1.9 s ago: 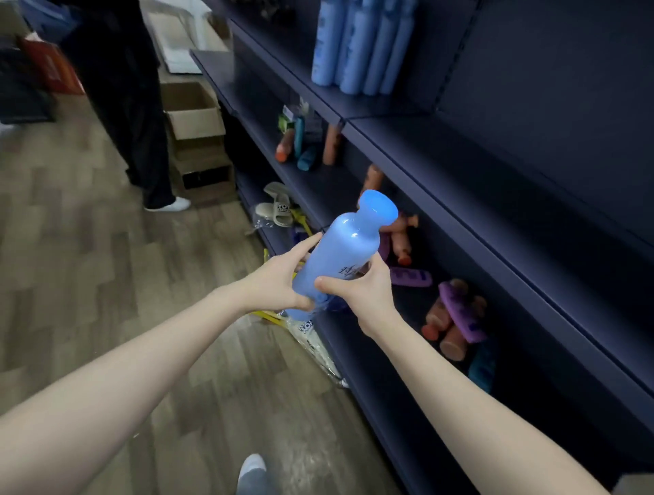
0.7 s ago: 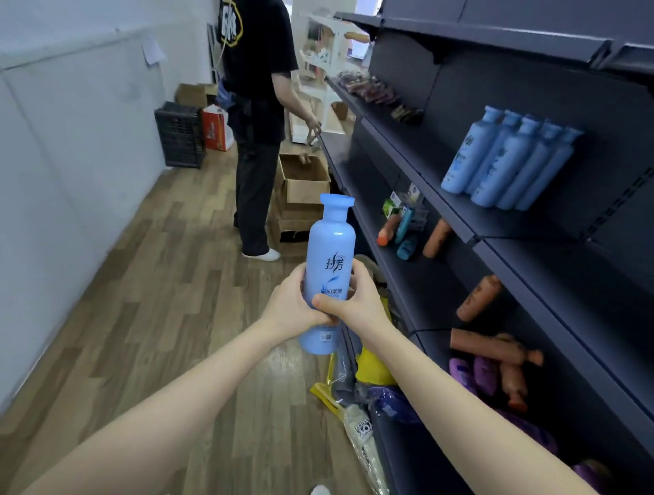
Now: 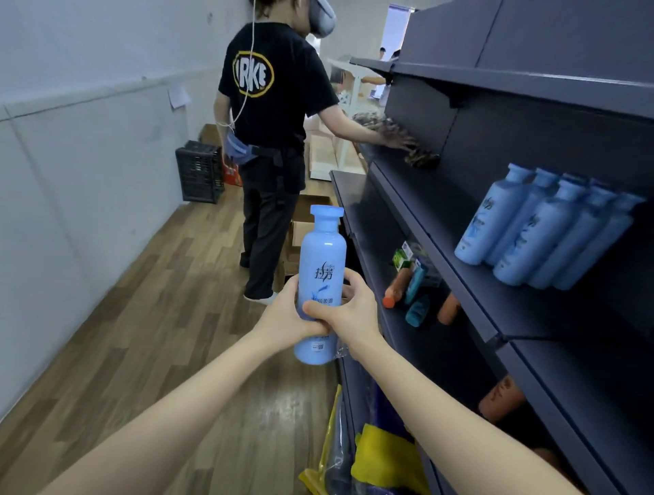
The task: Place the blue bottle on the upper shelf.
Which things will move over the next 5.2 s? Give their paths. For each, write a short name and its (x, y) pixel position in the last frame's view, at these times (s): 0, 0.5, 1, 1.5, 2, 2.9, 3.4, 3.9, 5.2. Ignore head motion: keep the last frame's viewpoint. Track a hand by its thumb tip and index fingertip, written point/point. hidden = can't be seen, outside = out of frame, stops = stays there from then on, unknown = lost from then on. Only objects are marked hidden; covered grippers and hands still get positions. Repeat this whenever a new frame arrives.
light blue shampoo bottle: (321, 285) (335, 265) (314, 234) (303, 199) (342, 196) (455, 204) (499, 222) (501, 226) (510, 231)
left hand: (333, 331)/(318, 282) (346, 296)/(331, 262) (321, 259)/(312, 232) (304, 217)/(304, 199) (338, 215)/(343, 198) (440, 226)/(460, 203) (480, 247)/(501, 221) (481, 251)/(503, 220) (460, 232)/(475, 220)
right hand: (302, 307)/(327, 272) (320, 281)/(339, 254) (301, 248)/(319, 227) (289, 210)/(308, 196) (326, 205)/(348, 194) (432, 216)/(464, 199) (473, 235)/(508, 217) (474, 238)/(511, 223) (485, 238)/(525, 230)

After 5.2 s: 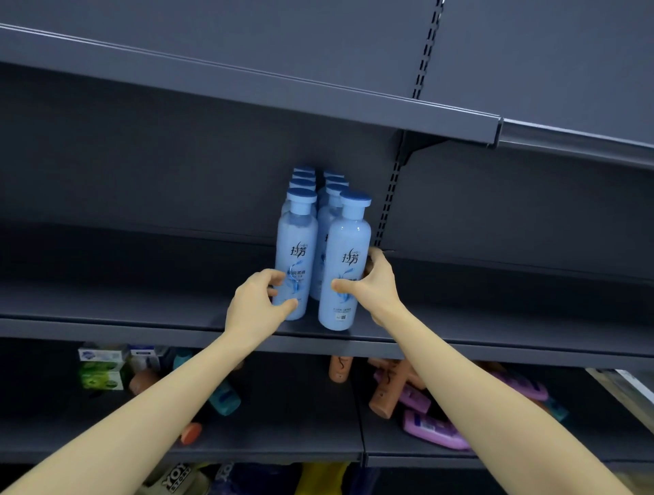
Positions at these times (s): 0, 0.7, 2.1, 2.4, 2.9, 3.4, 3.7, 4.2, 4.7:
light blue shampoo bottle: (344, 263) (335, 263) stops
left hand: (295, 300)/(284, 273) (301, 302)/(276, 253) (303, 303)/(286, 263) (303, 303)/(285, 261) (270, 249)/(301, 259) (268, 251)/(297, 262) (274, 269)/(286, 275) (287, 315)/(279, 294) (332, 399)/(314, 369)
right hand: (331, 286)/(351, 253) (324, 288)/(343, 255) (312, 308)/(333, 273) (312, 308)/(332, 273) (351, 262)/(323, 267) (350, 262)/(323, 267) (351, 280)/(331, 286) (339, 320)/(334, 324) (377, 403)/(373, 384)

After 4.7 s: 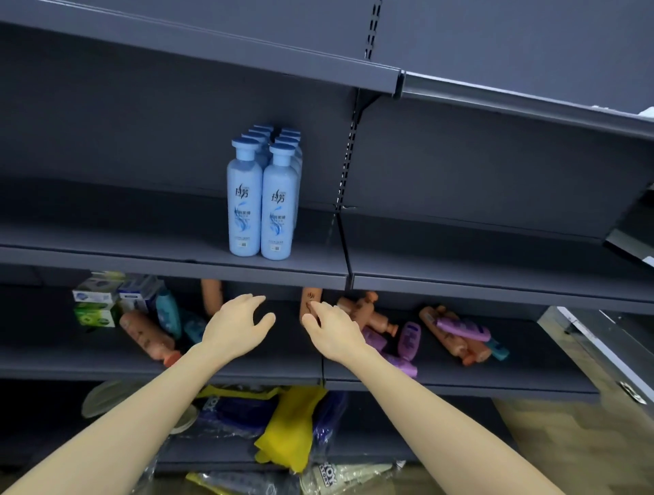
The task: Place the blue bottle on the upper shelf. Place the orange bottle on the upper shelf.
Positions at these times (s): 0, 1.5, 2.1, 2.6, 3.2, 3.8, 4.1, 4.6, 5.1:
left hand: (271, 309)/(261, 291) (143, 379)/(136, 360) (111, 357)/(108, 344) (123, 362)/(120, 350) (150, 375)/(146, 365) (156, 373)/(147, 356) (162, 367)/(150, 346) (163, 373)/(152, 344) (152, 373)/(152, 339)
right hand: (307, 313)/(311, 304) (188, 374)/(201, 359) (147, 351)/(166, 340) (154, 354)/(170, 346) (174, 361)/(185, 350) (173, 361)/(183, 344) (164, 356)/(173, 352) (166, 361)/(168, 363) (161, 355)/(166, 354)

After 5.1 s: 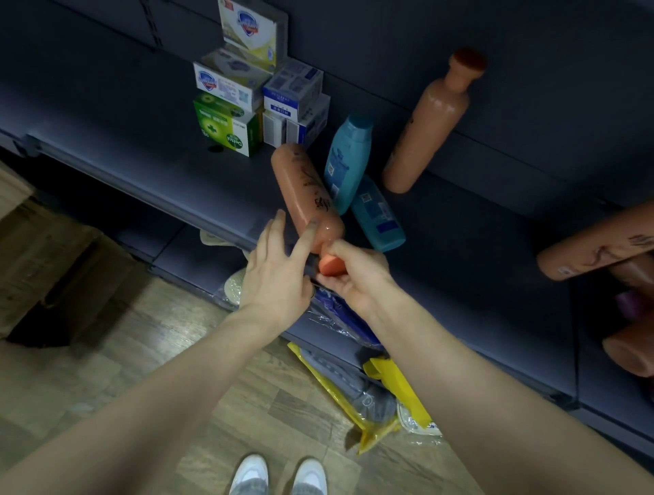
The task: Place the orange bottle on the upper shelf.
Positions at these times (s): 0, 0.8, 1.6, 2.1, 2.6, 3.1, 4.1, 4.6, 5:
orange shampoo bottle: (308, 202) (317, 258) (325, 286) (324, 278) (351, 289) (382, 317) hidden hidden hidden
left hand: (301, 273)/(311, 213) (274, 265)/(299, 203) (316, 316)/(299, 270) (346, 310)/(301, 280) (356, 328)/(326, 287) (381, 380)/(356, 292) unknown
right hand: (320, 249)/(329, 250) (380, 277)/(377, 273) (359, 238)/(364, 216) (319, 279)/(332, 260) (320, 305)/(350, 271) (355, 351)/(394, 282) unknown

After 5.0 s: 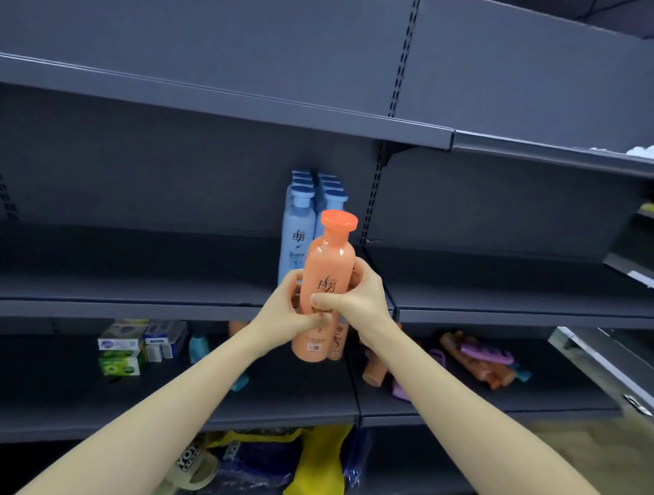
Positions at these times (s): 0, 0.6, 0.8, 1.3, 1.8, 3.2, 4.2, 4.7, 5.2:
orange shampoo bottle: (324, 288) (411, 272) (426, 266) (422, 256) (401, 235) (372, 224) (369, 218) stops
left hand: (331, 320)/(320, 279) (417, 297)/(395, 261) (432, 288)/(409, 255) (428, 279)/(406, 247) (410, 260)/(388, 229) (376, 243)/(364, 225) (368, 234)/(359, 223) (360, 250)/(357, 230) (364, 241)/(359, 228)
right hand: (312, 302)/(327, 269) (397, 277)/(408, 242) (422, 267)/(423, 241) (412, 305)/(409, 265) (383, 275)/(390, 250) (360, 246)/(366, 238) (354, 244)/(361, 234) (355, 248)/(361, 235) (356, 248)/(362, 240)

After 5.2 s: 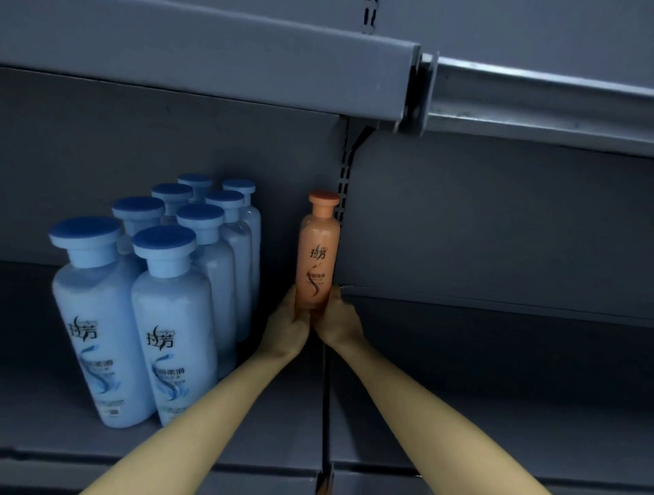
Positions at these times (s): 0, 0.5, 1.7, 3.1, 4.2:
left hand: (309, 300)/(307, 274) (322, 343)/(313, 310) outside/(327, 446) outside outside
right hand: (303, 304)/(322, 289) (325, 344)/(341, 315) outside/(412, 450) outside outside

